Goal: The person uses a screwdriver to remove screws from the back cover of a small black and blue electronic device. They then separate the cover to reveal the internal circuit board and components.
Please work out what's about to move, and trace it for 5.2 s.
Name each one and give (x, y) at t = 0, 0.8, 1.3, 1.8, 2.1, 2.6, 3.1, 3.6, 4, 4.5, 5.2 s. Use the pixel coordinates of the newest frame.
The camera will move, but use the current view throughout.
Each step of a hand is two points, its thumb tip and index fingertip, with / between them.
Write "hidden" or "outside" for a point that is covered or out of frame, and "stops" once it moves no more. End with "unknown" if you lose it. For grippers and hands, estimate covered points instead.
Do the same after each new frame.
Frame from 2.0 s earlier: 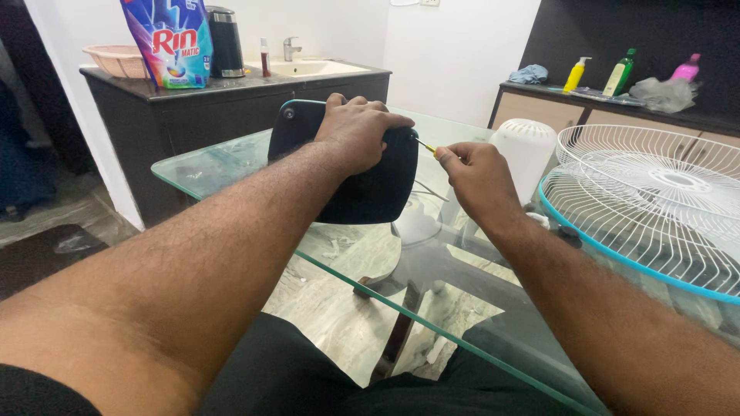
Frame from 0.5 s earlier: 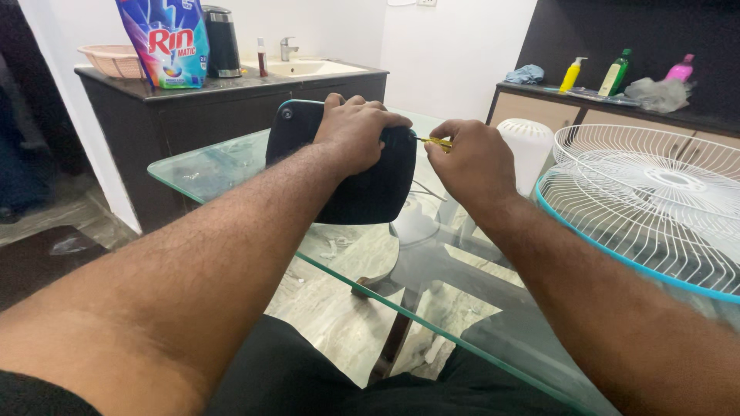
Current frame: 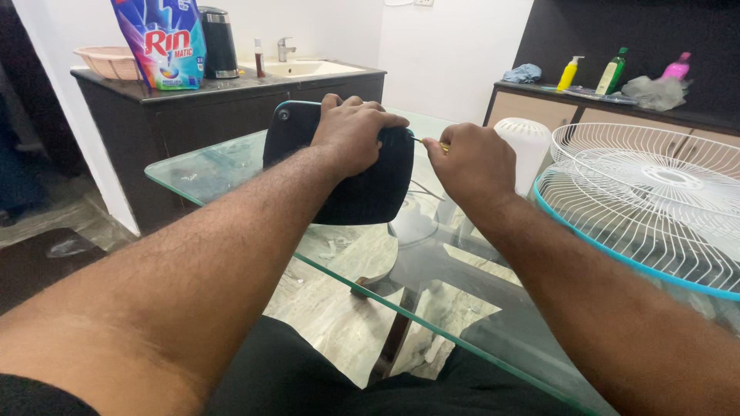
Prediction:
right hand: (424, 146)/(443, 153) (430, 144)/(440, 137) (433, 140)/(447, 146) (418, 146)/(422, 140) (421, 142)/(441, 132) (423, 149)/(433, 140) (436, 138)/(450, 138) (427, 141)/(449, 138) (425, 152)/(434, 140) (420, 153)/(429, 144) (427, 155)/(432, 145)

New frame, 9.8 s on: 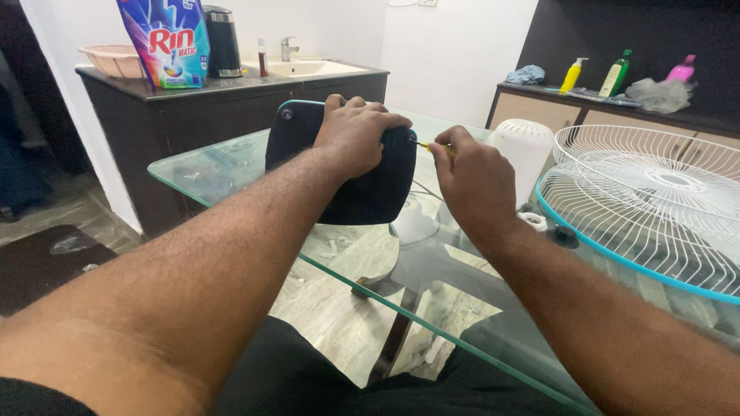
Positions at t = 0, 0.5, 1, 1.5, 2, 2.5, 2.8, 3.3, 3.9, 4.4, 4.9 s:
yellow screwdriver: (443, 150) (440, 158) (448, 148) (445, 153) (433, 178) (431, 170) (428, 168) stops
left hand: (374, 142)/(406, 127) (374, 143)/(405, 126) (392, 155)/(404, 129) (401, 146)/(402, 124) (389, 139)/(412, 124) stops
right hand: (431, 148)/(441, 145) (431, 160)/(438, 148) (436, 150)/(443, 141) (442, 151)/(442, 144) (431, 167)/(418, 179) (438, 163)/(413, 171) (436, 162)/(411, 160) stops

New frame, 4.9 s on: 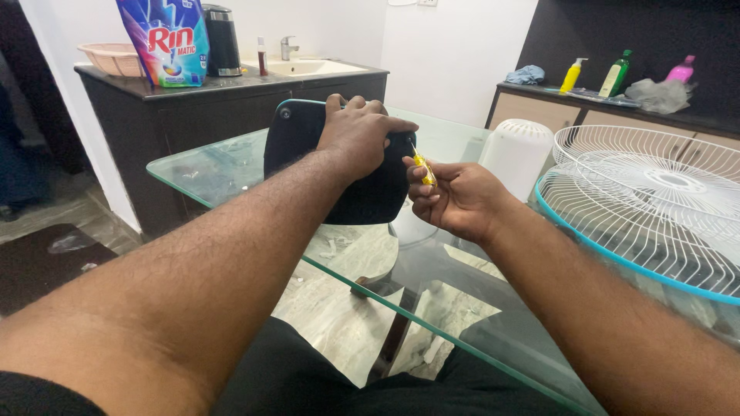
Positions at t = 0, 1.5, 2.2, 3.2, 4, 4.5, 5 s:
yellow screwdriver: (423, 169) (421, 187) (427, 135) (426, 139) (501, 210) (495, 217) (495, 218)
screw with black rubber foot: (409, 140) (410, 143) (410, 141) (407, 149) (491, 222) stops
right hand: (429, 163)/(407, 160) (412, 165)/(413, 176) (412, 136)/(412, 151) (408, 154)/(410, 153) (493, 220)/(494, 222) (492, 230)/(496, 220) (497, 231)/(498, 222)

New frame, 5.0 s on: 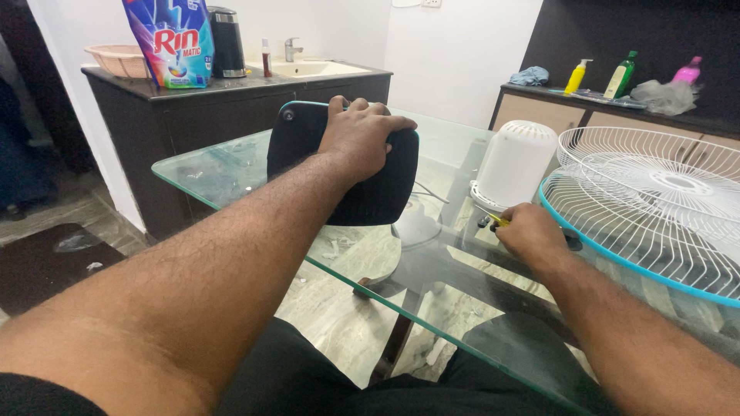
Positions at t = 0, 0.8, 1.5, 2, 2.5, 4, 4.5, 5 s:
black and blue device base: (351, 168) (352, 169) (352, 168) (352, 168) (352, 169) (376, 169) (391, 171) (391, 171)
yellow screwdriver: (499, 220) (504, 218) (502, 217) (504, 218) (509, 215) (443, 214) (433, 205) (386, 173)
left hand: (387, 145)/(412, 127) (388, 145)/(412, 126) (387, 145)/(412, 126) (387, 146)/(413, 128) (388, 152)/(402, 119) (360, 137)/(352, 109) (367, 139)/(372, 105) (360, 139)/(373, 104)
right hand: (502, 233)/(502, 223) (487, 231)/(501, 221) (486, 226)/(495, 221) (490, 226)/(497, 222) (492, 218)/(501, 215) (442, 222)/(436, 209) (437, 218)/(432, 201) (391, 159)/(369, 175)

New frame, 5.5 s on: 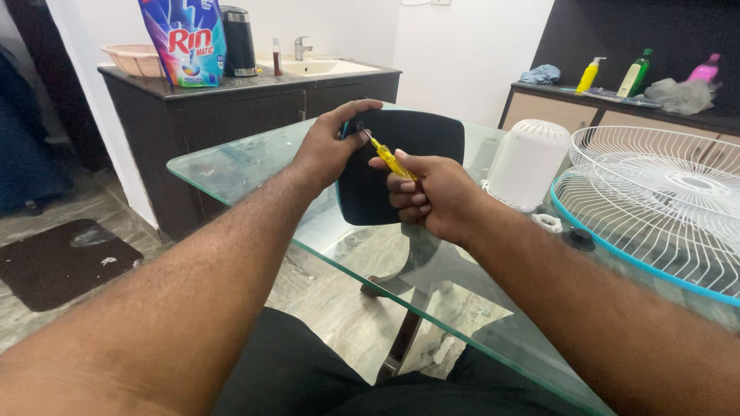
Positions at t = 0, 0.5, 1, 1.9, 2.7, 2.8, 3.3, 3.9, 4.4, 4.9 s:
yellow screwdriver: (392, 162) (390, 158) (395, 156) (393, 145) (403, 150) (395, 143) (388, 149) (399, 131) (400, 140) (399, 133)
left hand: (369, 135)/(382, 106) (368, 133)/(381, 107) (368, 134)/(381, 106) (369, 133)/(377, 104) (376, 139)/(388, 104) (378, 143)/(390, 106) (375, 131)/(388, 117) stops
right hand: (404, 152)/(375, 165) (405, 150)/(373, 160) (401, 142)/(381, 161) (395, 130)/(378, 155) (378, 134)/(389, 134) (386, 133)/(394, 133) (376, 145)/(382, 139) (381, 128)/(393, 123) (385, 141)/(400, 140) (384, 132)/(398, 131)

